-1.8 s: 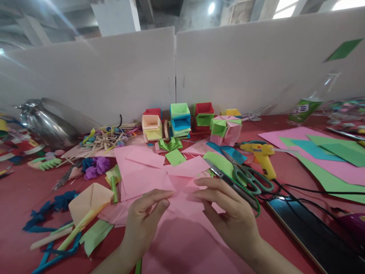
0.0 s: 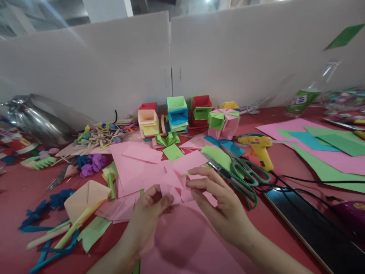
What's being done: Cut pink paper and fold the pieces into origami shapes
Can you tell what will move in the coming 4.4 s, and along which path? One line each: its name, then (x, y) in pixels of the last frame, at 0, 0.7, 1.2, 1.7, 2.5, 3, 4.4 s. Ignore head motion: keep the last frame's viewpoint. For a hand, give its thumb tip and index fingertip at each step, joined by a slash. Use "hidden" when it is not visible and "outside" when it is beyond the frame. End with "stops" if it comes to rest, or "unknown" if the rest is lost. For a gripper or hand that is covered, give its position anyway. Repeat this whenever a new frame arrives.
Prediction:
folded pink origami paper: (177, 186) (182, 199) (183, 210) (179, 206) stops
left hand: (174, 193)/(171, 193) (175, 200)/(174, 185) (189, 219)/(190, 213) (184, 211)/(187, 207) (181, 203)/(175, 219) (180, 202)/(183, 203) (176, 205)/(180, 204)
right hand: (198, 191)/(185, 187) (190, 193)/(191, 198) (187, 201)/(186, 206) (187, 202)/(184, 205) (185, 206)/(188, 212) (184, 205)/(188, 211) (180, 207)/(180, 206)

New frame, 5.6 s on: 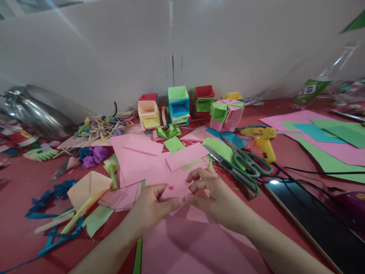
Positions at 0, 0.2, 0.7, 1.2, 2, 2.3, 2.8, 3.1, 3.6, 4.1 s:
folded pink origami paper: (179, 190) (177, 189) (177, 188) (179, 192) (183, 181) (183, 181) (183, 178) (177, 179) (179, 176) (178, 176)
right hand: (186, 195)/(192, 201) (187, 192)/(189, 195) (186, 192)/(190, 196) (187, 189)/(197, 196) (191, 180)/(197, 183) (193, 180)/(190, 184) (205, 177)/(191, 178) (204, 178)/(186, 173) (183, 188)/(188, 186) (182, 195)/(187, 196)

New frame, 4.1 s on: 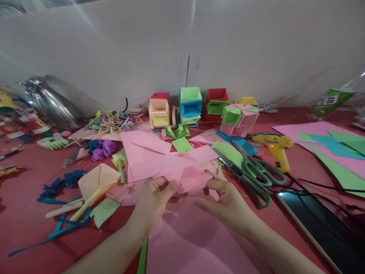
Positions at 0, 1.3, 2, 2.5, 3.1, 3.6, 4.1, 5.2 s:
left hand: (181, 180)/(182, 189) (189, 188)/(190, 195) (187, 189)/(189, 193) (193, 192)/(193, 197) (187, 189)/(187, 198) (193, 192)/(194, 195) (193, 191)/(196, 194) (183, 186)/(184, 176)
right hand: (191, 196)/(196, 199) (192, 190)/(193, 189) (194, 190)/(196, 185) (194, 188)/(197, 194) (195, 189)/(200, 184) (192, 189)/(193, 194) (192, 189)/(198, 188) (205, 183)/(198, 182)

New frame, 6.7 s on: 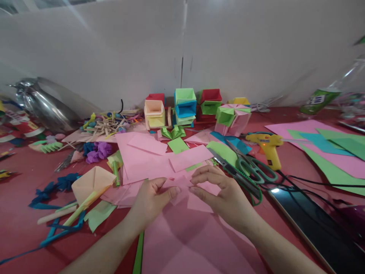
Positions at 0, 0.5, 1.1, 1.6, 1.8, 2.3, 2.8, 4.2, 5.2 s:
folded pink origami paper: (180, 189) (181, 191) (184, 191) (183, 192) (181, 198) (182, 198) (181, 195) (186, 191) (182, 204)
right hand: (192, 187)/(192, 186) (191, 186)/(195, 193) (194, 185)/(206, 194) (196, 188)/(207, 197) (192, 195)/(202, 201) (192, 195)/(203, 202) (190, 196)/(198, 202) (196, 190)/(209, 197) (187, 203)/(201, 209)

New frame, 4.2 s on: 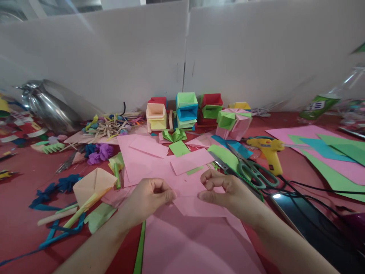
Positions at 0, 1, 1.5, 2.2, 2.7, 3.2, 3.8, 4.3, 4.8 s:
folded pink origami paper: (187, 195) (183, 207) (185, 199) (187, 190) (184, 180) (189, 182) (186, 189) stops
left hand: (179, 194)/(174, 199) (180, 191)/(164, 207) (184, 195)/(163, 206) (180, 189)/(174, 201) (173, 180)/(168, 193) (176, 180)/(182, 196) unknown
right hand: (198, 194)/(211, 201) (189, 207)/(203, 214) (192, 201)/(213, 205) (195, 189)/(204, 200) (211, 177)/(202, 170) (194, 184)/(192, 190) (199, 178)/(200, 193) (195, 183)/(203, 194) (197, 180)/(203, 190)

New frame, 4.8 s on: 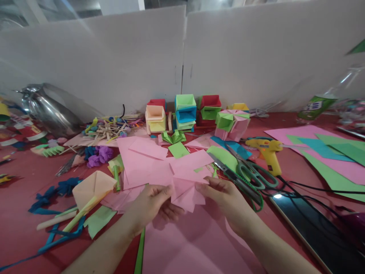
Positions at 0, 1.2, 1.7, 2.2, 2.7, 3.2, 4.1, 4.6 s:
folded pink origami paper: (186, 190) (184, 192) (181, 199) (188, 203) (181, 196) (175, 194) (182, 194) (182, 220)
right hand: (196, 182)/(202, 192) (197, 191)/(201, 198) (199, 184)/(192, 173) (189, 194)/(195, 199) (187, 196)/(196, 203) (186, 201)/(194, 207) (191, 198)/(188, 202) (197, 235)/(187, 233)

